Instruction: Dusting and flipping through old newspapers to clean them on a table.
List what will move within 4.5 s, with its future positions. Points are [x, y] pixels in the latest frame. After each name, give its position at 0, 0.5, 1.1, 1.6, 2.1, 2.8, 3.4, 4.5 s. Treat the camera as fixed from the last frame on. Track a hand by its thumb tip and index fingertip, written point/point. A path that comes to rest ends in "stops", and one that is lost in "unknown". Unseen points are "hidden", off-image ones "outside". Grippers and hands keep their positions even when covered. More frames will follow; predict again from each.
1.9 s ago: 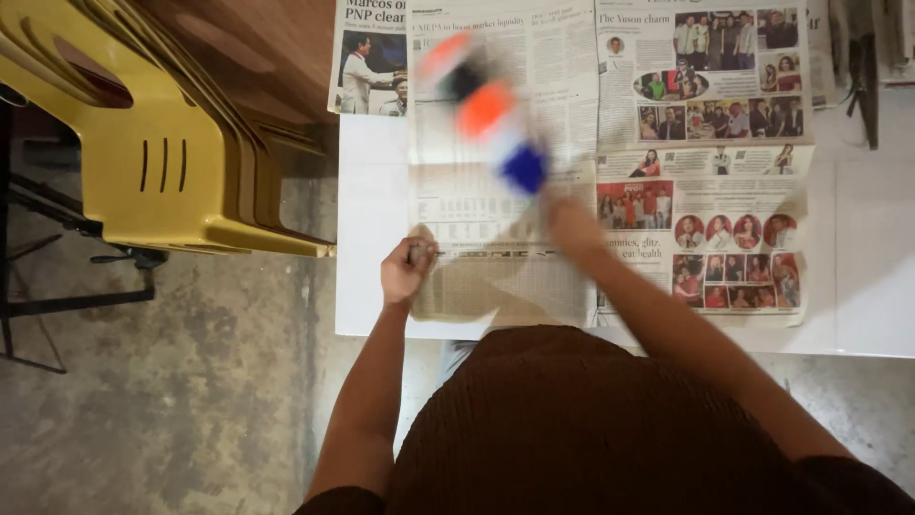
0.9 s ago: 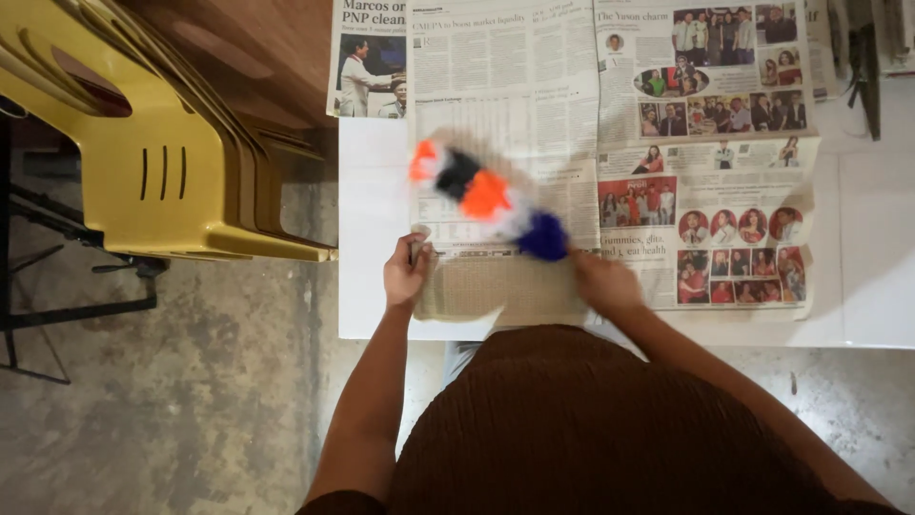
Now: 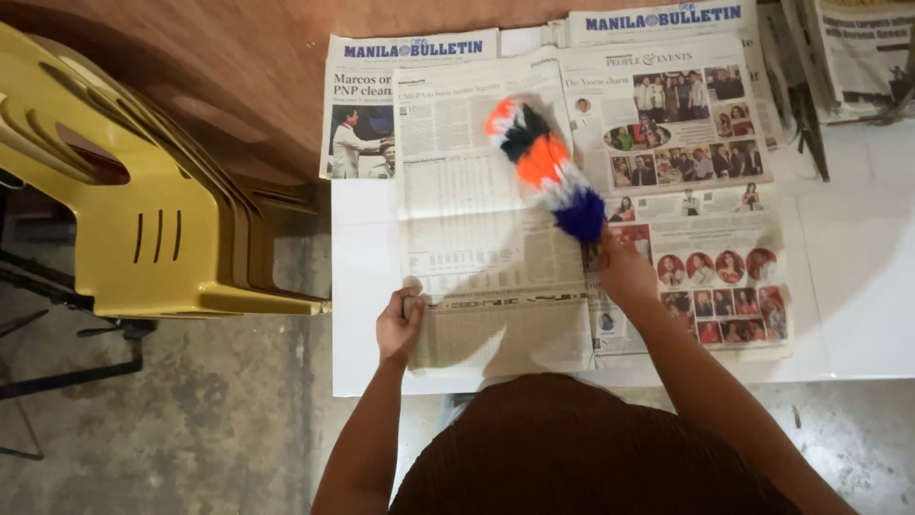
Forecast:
multicolored duster with red handle: [546, 164] [739, 108] [681, 215] [510, 262] [847, 248] [705, 167] [581, 126] [405, 240]
newspaper with "PH secures P15.9 B" headline: [579, 205] [579, 205] [579, 205] [579, 205] [579, 205] [521, 205] [493, 217] [484, 221]
left hand: [422, 302]/[416, 293] [423, 304]/[413, 296] [425, 299]/[416, 288] [416, 294]/[411, 283] [421, 302]/[399, 279] [441, 313]/[408, 265] [425, 295]/[420, 287] [436, 325]/[407, 289]
right hand: [606, 258]/[610, 243] [695, 217]/[696, 209] [712, 333]/[716, 316] [597, 343]/[593, 327] [763, 330]/[762, 344] [605, 292]/[605, 293] [593, 266]/[586, 262] [482, 283]/[492, 291]

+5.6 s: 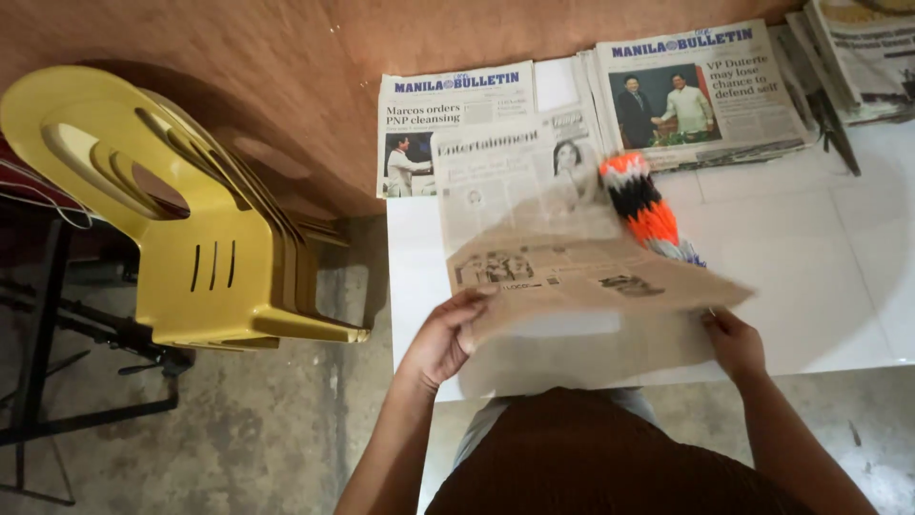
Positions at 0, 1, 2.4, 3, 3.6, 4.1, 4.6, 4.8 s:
multicolored duster with red handle: [653, 223] [686, 233] [722, 227] [725, 231] [719, 234] [764, 236] [798, 219] [843, 178]
newspaper with "PH secures P15.9 B" headline: [558, 246] [514, 227] [478, 179] [438, 158] [454, 154] [429, 167] stops
newspaper with "VP Duterte may lose chance" headline: [693, 92] [693, 92] [693, 92] [693, 92] [693, 92] [693, 92] [707, 126] [714, 183]
left hand: [477, 315]/[492, 287] [553, 302]/[560, 291] [407, 193]/[412, 156] [430, 223]/[434, 221] [461, 206]/[446, 192] [617, 209]/[627, 165] [610, 200]/[611, 198] [606, 250]/[608, 244]
right hand: [709, 324]/[714, 318] [722, 328]/[717, 320] [732, 328]/[731, 323] [733, 333]/[735, 327] [727, 335]/[728, 328] [718, 328]/[717, 337] [767, 317]/[761, 330] [789, 274]/[778, 283]

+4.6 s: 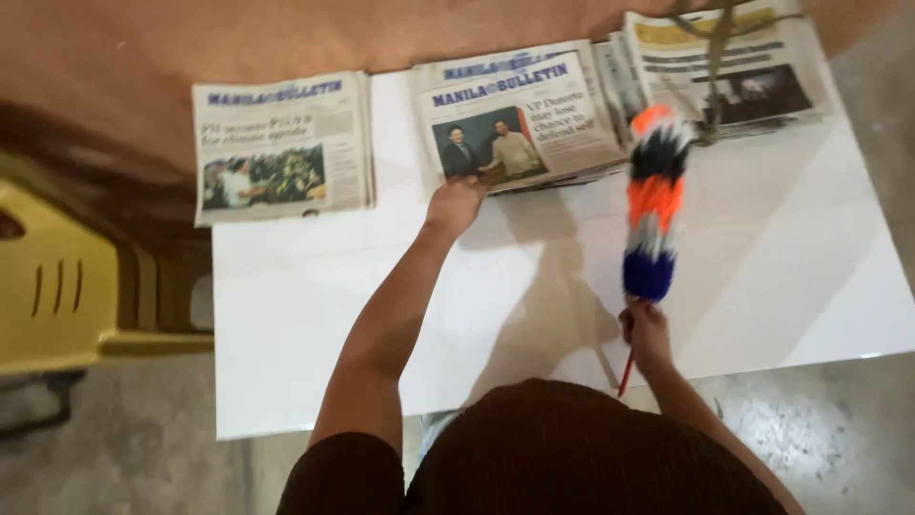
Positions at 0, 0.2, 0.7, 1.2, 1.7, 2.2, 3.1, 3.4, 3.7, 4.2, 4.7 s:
multicolored duster with red handle: [655, 202] [681, 162] [581, 224] [612, 196] [474, 217] [392, 275] [544, 202] [498, 354] [476, 288] [348, 224] [484, 193]
newspaper with "VP Duterte may lose chance" headline: [515, 124] [496, 187] [469, 311] [406, 268] [399, 270] [415, 257] [400, 274] [463, 329] [421, 310] [369, 239] [368, 241]
left hand: [475, 195]/[478, 193] [463, 249]/[465, 243] [412, 359]/[368, 343] [364, 328]/[360, 312] [366, 323]/[363, 311] [378, 325]/[371, 315] [348, 312]/[342, 324] [370, 409]/[377, 326] [355, 377]/[367, 325] [322, 300]/[297, 293] [336, 323]/[318, 299]
right hand: [632, 299]/[628, 312] [642, 259]/[636, 267] [571, 333]/[582, 329] [557, 307]/[567, 299] [519, 317]/[524, 312] [482, 344]/[485, 339] [439, 290]/[463, 275] [499, 310]/[503, 290] [447, 239]/[460, 240] [412, 320]/[415, 320] [510, 296]/[517, 294]

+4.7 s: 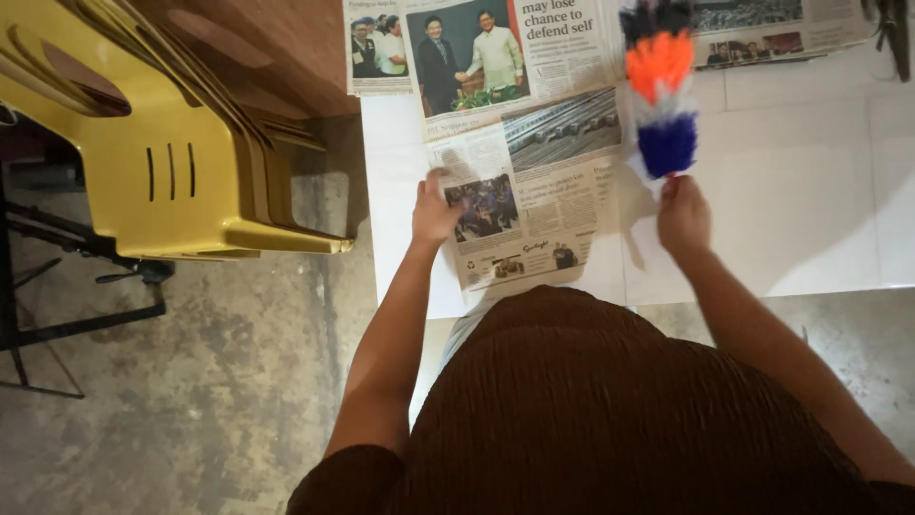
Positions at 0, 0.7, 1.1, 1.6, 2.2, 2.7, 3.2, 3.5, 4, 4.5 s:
multicolored duster with red handle: [659, 66] [855, 32] [510, 168] [571, 80] [637, 15] [710, 132] [866, 110] outside [892, 35] [508, 28]
newspaper with "VP Duterte may lose chance" headline: [518, 112] [576, 93] [561, 98] [567, 113] [567, 113] [567, 113] [588, 97] [646, 86] [667, 82] [649, 115]
left hand: [464, 202]/[447, 176] [500, 186]/[490, 139] [500, 222]/[490, 186] [501, 235]/[491, 193] [499, 241]/[489, 195] [503, 234]/[491, 188] [529, 231]/[519, 181] [577, 230]/[562, 179] [608, 207]/[607, 158] [560, 165]/[543, 132]
right hand: [664, 188]/[668, 189] [738, 119]/[779, 81] [602, 237]/[595, 210] [630, 193]/[619, 180] [643, 146]/[637, 123] [668, 241]/[717, 235] [719, 207]/[737, 210] [800, 194]/[814, 202] [798, 184]/[807, 187] [603, 164]/[583, 146]

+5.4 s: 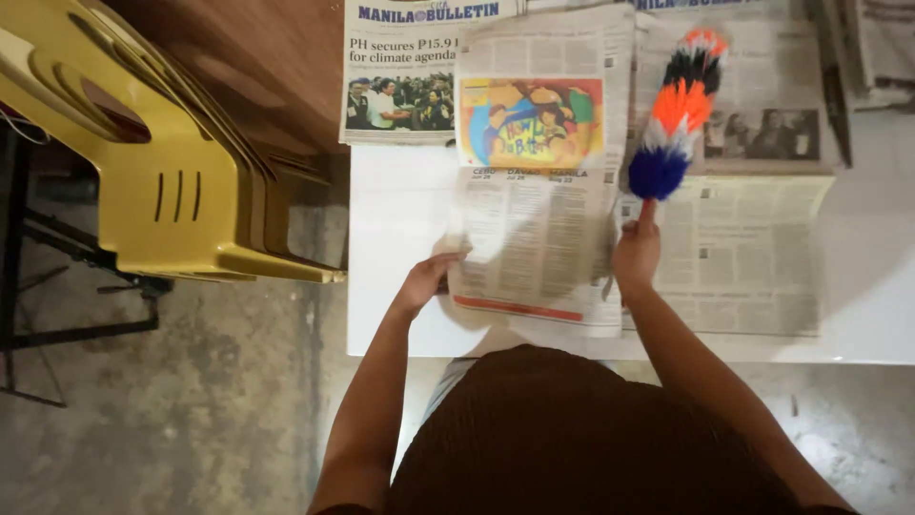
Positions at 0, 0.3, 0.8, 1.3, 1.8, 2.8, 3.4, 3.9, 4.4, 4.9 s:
multicolored duster with red handle: [681, 110] [499, 133] [568, 103] [446, 128] [439, 227] [599, 135] [533, 143] [586, 110] [724, 179] [506, 237]
newspaper with "VP Duterte may lose chance" headline: [629, 175] [595, 171] [625, 166] [619, 157] [605, 157] [617, 166] [606, 164] [604, 172] stops
left hand: [457, 266]/[465, 256] [467, 278]/[464, 263] [460, 294]/[458, 282] [454, 283]/[450, 273] [443, 277]/[443, 264] [447, 272]/[445, 263] [458, 278]/[448, 255] [452, 282]/[444, 260] [453, 273]/[438, 257] [456, 267]/[427, 254]
right hand: [632, 230]/[651, 203] [548, 253]/[540, 239] [620, 212]/[615, 187] [542, 248]/[533, 239] [546, 295]/[526, 277] [686, 239]/[670, 214] [633, 226]/[612, 198] [659, 233]/[662, 232] [756, 305]/[761, 271] [594, 331]/[584, 310]

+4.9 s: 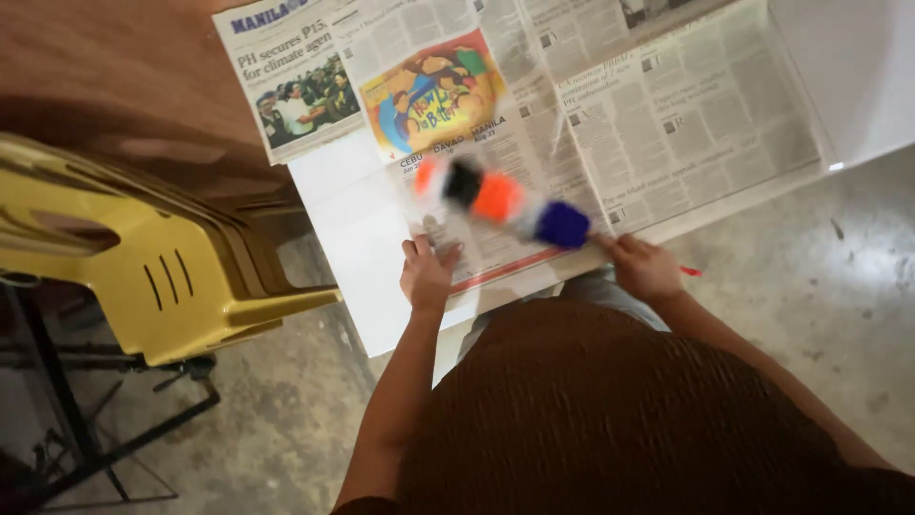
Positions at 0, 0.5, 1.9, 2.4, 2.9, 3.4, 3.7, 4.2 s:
multicolored duster with red handle: [497, 199] [791, 23] outside [427, 116] [420, 116] [547, 65] [546, 47] [628, 41]
newspaper with "VP Duterte may lose chance" headline: [558, 93] [565, 96] [591, 90] [558, 89] [559, 85] [573, 94] stops
left hand: [462, 248]/[429, 248] [440, 254]/[437, 241] [444, 249]/[449, 245] [465, 256]/[448, 266] [457, 258]/[439, 235] stops
right hand: [621, 251]/[602, 235] [781, 137]/[791, 150] [604, 126]/[593, 134] [531, 196]/[507, 171] [529, 188]/[519, 185] [657, 142]/[635, 114] [638, 140]/[628, 117] [725, 134]/[714, 111]

